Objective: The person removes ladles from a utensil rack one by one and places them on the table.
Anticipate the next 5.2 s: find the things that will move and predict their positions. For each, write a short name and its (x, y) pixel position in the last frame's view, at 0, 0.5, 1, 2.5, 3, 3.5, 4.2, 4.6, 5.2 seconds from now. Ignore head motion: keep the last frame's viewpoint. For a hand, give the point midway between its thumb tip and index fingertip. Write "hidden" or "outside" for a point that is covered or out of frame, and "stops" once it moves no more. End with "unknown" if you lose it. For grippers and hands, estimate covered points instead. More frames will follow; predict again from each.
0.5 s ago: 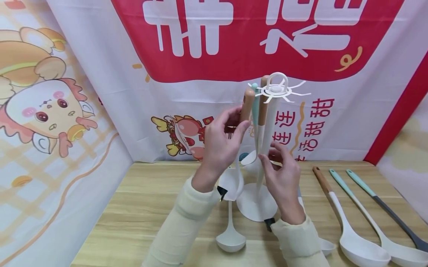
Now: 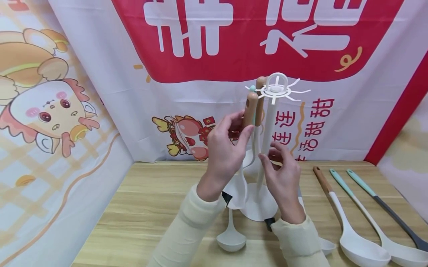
white spouted ladle with wooden handle: (242, 162) (245, 169) (245, 168) (198, 185) (200, 195) (201, 202) (202, 206) stops
left hand: (246, 120) (252, 123) (252, 121) (201, 137) (205, 153) (204, 167) (205, 177) (207, 178) (228, 134)

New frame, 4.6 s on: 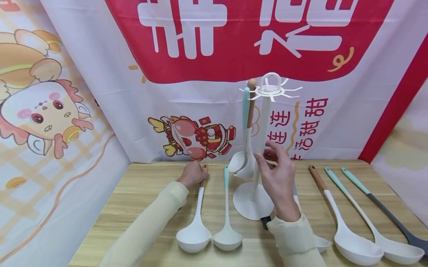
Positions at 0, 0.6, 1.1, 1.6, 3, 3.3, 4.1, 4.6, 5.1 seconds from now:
pale ladle with teal handle: (245, 135) (245, 135) (244, 135) (243, 135) (240, 158) (241, 161) (241, 158) (230, 156) (188, 165)
left hand: (203, 178) (223, 135) (244, 118) (243, 118) (244, 135) (246, 138) (245, 135) (234, 132) (189, 137)

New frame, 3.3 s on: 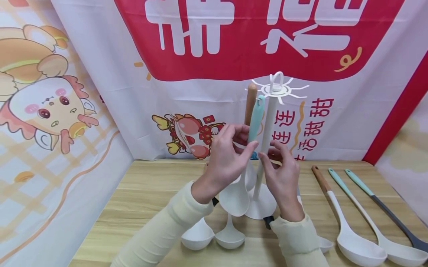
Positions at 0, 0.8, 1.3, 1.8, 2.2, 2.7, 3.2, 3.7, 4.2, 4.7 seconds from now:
pale ladle with teal handle: (247, 160) (247, 156) (237, 155) (193, 163) (170, 181) (172, 197) (175, 203) (176, 205) stops
left hand: (251, 137) (251, 134) (240, 131) (194, 135) (174, 152) (178, 169) (181, 178) (181, 182) (182, 179) (231, 120)

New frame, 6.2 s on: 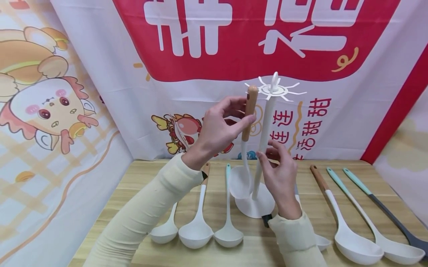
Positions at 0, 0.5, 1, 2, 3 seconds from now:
white ladle with wooden handle: (244, 145) (233, 147) (185, 157) (140, 193) (147, 201)
left hand: (248, 110) (232, 111) (183, 123) (149, 152) (162, 173)

